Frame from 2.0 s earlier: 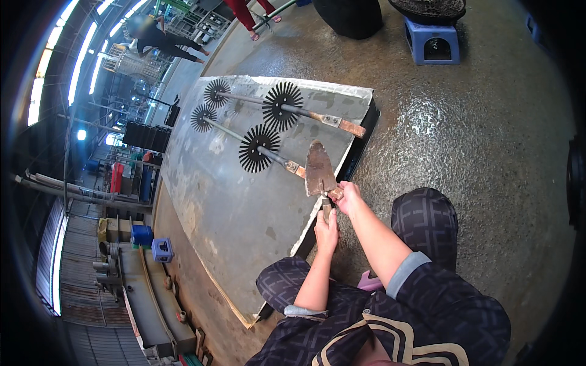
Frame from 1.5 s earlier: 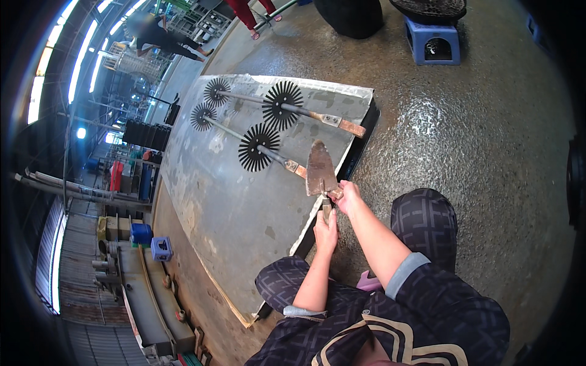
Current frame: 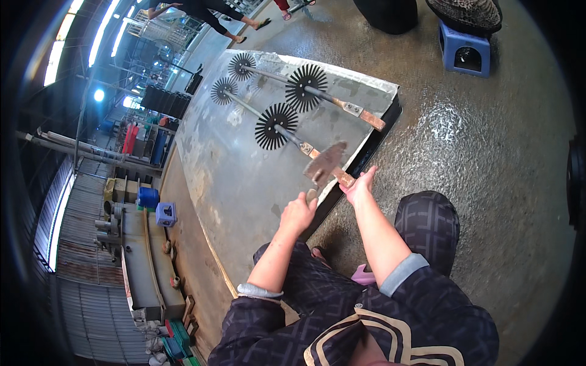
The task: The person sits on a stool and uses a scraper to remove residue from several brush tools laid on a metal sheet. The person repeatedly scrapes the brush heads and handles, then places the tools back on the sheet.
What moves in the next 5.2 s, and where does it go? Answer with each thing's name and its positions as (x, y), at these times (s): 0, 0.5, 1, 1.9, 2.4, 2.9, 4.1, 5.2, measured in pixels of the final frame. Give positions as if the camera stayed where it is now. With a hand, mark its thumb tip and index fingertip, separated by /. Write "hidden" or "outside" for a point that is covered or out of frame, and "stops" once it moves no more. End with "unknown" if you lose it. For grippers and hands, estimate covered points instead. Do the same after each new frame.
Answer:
rusty metal trowel scraper: (323, 168) (329, 170) (344, 169) (332, 162) (334, 165) (329, 141) (336, 166) (335, 167)
left hand: (317, 200)/(305, 199) (321, 200)/(308, 199) (332, 202)/(319, 200) (326, 192)/(314, 192) (324, 192)/(311, 191) (331, 182)/(332, 177) (329, 185)/(313, 177) (326, 186)/(311, 177)
right hand: (378, 166)/(361, 174) (378, 164)/(363, 172) (378, 165)/(362, 169) (379, 165)/(353, 165) (377, 166)/(351, 168) (360, 165)/(349, 166) (352, 175)/(344, 177) (348, 176)/(342, 178)

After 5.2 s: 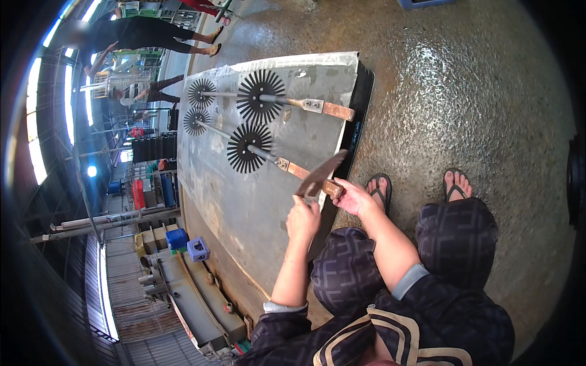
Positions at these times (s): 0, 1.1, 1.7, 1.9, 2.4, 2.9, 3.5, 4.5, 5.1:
rusty metal trowel scraper: (318, 178) (318, 178) (324, 180) (318, 180) (320, 177) (331, 178) (293, 169) (281, 165) (278, 167)
left hand: (314, 202)/(297, 197) (312, 203)/(298, 196) (318, 205)/(307, 195) (313, 204)/(301, 197) (319, 201)/(310, 196) (326, 204)/(310, 193) (297, 190)/(278, 189) (293, 179)/(295, 182) (292, 180)/(294, 183)

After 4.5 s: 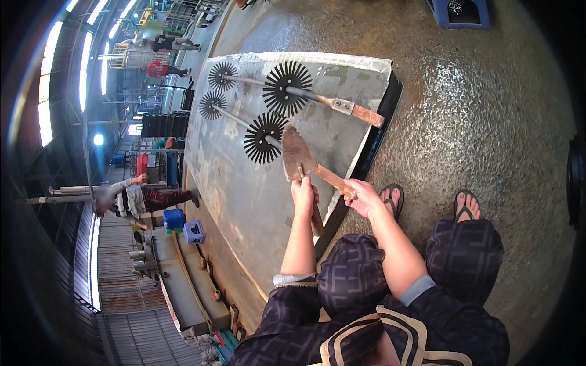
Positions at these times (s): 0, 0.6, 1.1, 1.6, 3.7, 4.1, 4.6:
rusty metal trowel scraper: (299, 161) (296, 163) (296, 162) (298, 168) (328, 178) (330, 184) (321, 177)
left hand: (309, 178)/(310, 181) (307, 178)/(310, 181) (309, 178)/(310, 181) (312, 182)/(315, 183) (338, 195)/(340, 200) (337, 200)/(339, 205) (330, 197)/(325, 193)
right hand: (346, 179)/(342, 182) (347, 180)/(343, 183) (347, 179)/(343, 182) (353, 177)/(344, 182) (359, 173)/(346, 176) stops

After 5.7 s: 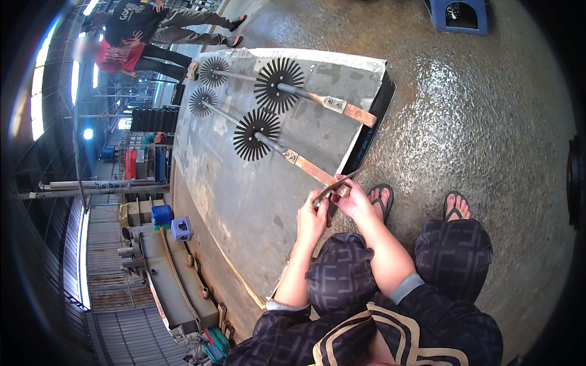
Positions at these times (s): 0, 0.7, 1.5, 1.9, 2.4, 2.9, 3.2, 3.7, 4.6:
rusty metal trowel scraper: (331, 189) (332, 197) (325, 193) (326, 195) (327, 195) (328, 182) (328, 178) (325, 181) (323, 180)

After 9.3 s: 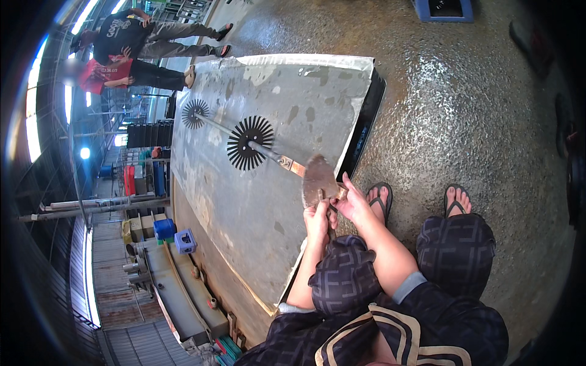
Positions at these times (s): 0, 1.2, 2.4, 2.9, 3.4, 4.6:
rusty metal trowel scraper: (320, 186) (309, 181) (297, 199) (302, 214) stops
rod with two black brush discs and copper handle: (255, 146) (265, 130) (228, 127) (220, 134) stops
left hand: (325, 199)/(329, 200) (318, 193)/(319, 199) (285, 225)/(276, 213) (288, 242)/(278, 226) (286, 244)/(278, 227) (285, 239)/(279, 224)
right hand: (347, 172)/(334, 183) (364, 158)/(350, 170) (300, 175)/(285, 177) (293, 187)/(277, 190) stops

